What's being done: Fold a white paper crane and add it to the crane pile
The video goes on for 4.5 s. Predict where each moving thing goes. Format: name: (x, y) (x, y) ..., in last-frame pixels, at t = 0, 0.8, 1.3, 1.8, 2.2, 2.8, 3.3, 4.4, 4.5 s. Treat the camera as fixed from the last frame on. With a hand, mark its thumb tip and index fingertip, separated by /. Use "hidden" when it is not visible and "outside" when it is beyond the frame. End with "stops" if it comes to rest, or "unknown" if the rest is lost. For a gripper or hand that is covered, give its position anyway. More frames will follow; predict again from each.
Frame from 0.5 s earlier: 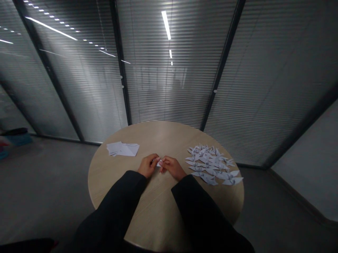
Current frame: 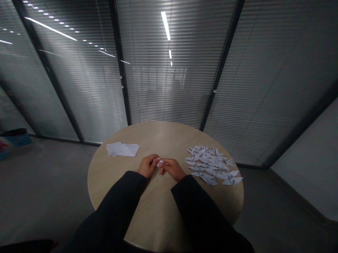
partly folded white paper crane: (160, 163) (160, 159) (161, 160) (161, 164) (161, 165) (157, 161) (157, 160) (157, 157) (157, 157)
left hand: (160, 158)/(160, 163) (161, 159)/(159, 156) (162, 158)/(159, 159) (162, 159)/(159, 163) (161, 157)/(158, 163) (155, 154)/(154, 160) (156, 153)/(156, 157) stops
right hand: (158, 164)/(160, 169) (160, 160)/(160, 165) (161, 158)/(162, 164) (161, 159)/(162, 166) (161, 159)/(163, 167) (157, 165)/(158, 170) stops

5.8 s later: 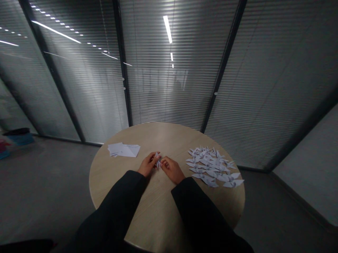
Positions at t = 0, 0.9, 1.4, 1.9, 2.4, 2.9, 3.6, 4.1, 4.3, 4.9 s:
left hand: (160, 156)/(161, 153) (161, 157)/(163, 154) (161, 157)/(163, 154) (161, 156)/(163, 154) (161, 157)/(164, 155) (162, 158)/(165, 157) (163, 159)/(166, 160) stops
right hand: (161, 164)/(161, 165) (159, 166)/(161, 163) (159, 166)/(161, 162) (160, 165)/(161, 162) (159, 165)/(161, 162) (158, 167)/(160, 162) (157, 167)/(159, 164) (158, 168)/(158, 164) (158, 168)/(158, 165) (158, 171)/(159, 170)

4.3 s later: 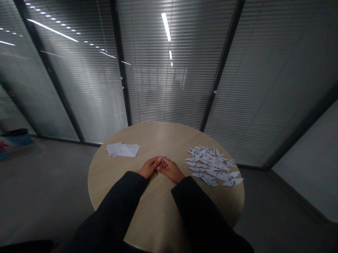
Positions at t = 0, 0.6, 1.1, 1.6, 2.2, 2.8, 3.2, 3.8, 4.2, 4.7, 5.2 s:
partly folded white paper crane: (158, 167) (159, 168) (159, 167) (158, 167) (158, 167) (159, 167) (159, 168) (159, 160) stops
left hand: (162, 159)/(165, 160) (162, 159)/(165, 160) (161, 158)/(165, 161) (162, 158)/(165, 161) (161, 158)/(165, 161) (162, 159)/(165, 162) (162, 159)/(165, 163) (159, 155)/(162, 160) (157, 154)/(161, 156) (157, 155)/(162, 153) (157, 156)/(163, 154)
right hand: (157, 168)/(157, 165) (157, 171)/(159, 170) (157, 170)/(159, 169) (158, 169)/(159, 169) (158, 170)/(158, 168) (158, 169)/(158, 168) (158, 169)/(157, 168) (159, 164)/(162, 165) (159, 163)/(162, 160) (158, 169)/(160, 154) (157, 170)/(159, 153)

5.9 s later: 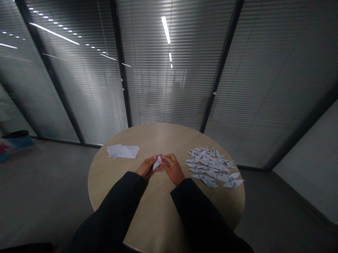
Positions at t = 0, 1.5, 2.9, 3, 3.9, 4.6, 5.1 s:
left hand: (159, 156)/(162, 157) (163, 161)/(164, 165) (158, 157)/(165, 157) (158, 157)/(164, 157) (159, 160)/(161, 157) (159, 161)/(161, 156) (159, 164)/(163, 160)
right hand: (161, 162)/(158, 157) (169, 155)/(168, 156) (163, 160)/(162, 162) (163, 160)/(162, 162) (163, 160)/(162, 164) (161, 161)/(161, 163) (157, 168)/(160, 160)

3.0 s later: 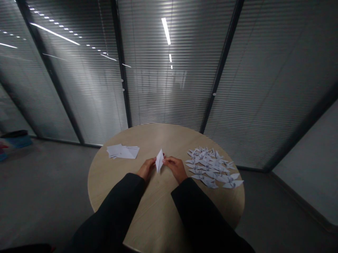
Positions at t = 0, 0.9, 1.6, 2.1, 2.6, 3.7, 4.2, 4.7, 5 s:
partly folded white paper crane: (160, 161) (160, 162) (160, 162) (159, 164) (159, 164) (159, 169) stops
left hand: (158, 157)/(165, 158) (159, 161)/(161, 157) (159, 162)/(162, 156) (159, 164)/(163, 161) (159, 164)/(163, 159) (159, 165)/(163, 163) stops
right hand: (163, 160)/(162, 162) (163, 160)/(162, 165) (161, 162)/(161, 163) (157, 168)/(160, 161) (157, 172)/(159, 162) (156, 178)/(158, 165) stops

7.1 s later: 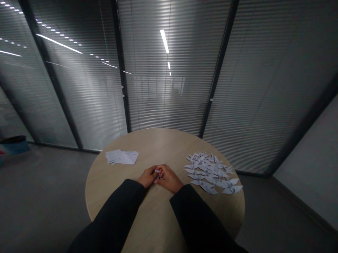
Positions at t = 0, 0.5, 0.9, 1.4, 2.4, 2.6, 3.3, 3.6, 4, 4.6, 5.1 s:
partly folded white paper crane: (157, 174) (158, 171) (158, 167) (157, 168) (158, 174) (161, 177) (164, 182) (162, 179) (162, 179) (162, 179) (158, 167)
left hand: (157, 173)/(162, 169) (158, 171)/(162, 169) (160, 170)/(160, 168) (160, 167)/(159, 171) (160, 166)/(162, 174) (163, 169)/(165, 180) (166, 177)/(167, 183) (165, 173)/(164, 177) (165, 173)/(163, 177) (165, 173)/(162, 177) (158, 164)/(157, 166)
right hand: (155, 182)/(156, 172) (154, 181)/(155, 170) (157, 172)/(158, 170) (161, 168)/(161, 169) (162, 167)/(161, 167) (163, 167)/(163, 169) (166, 163)/(166, 166) (166, 164)/(166, 165) (165, 165)/(165, 166) (165, 165)/(165, 166) (156, 176)/(157, 166)

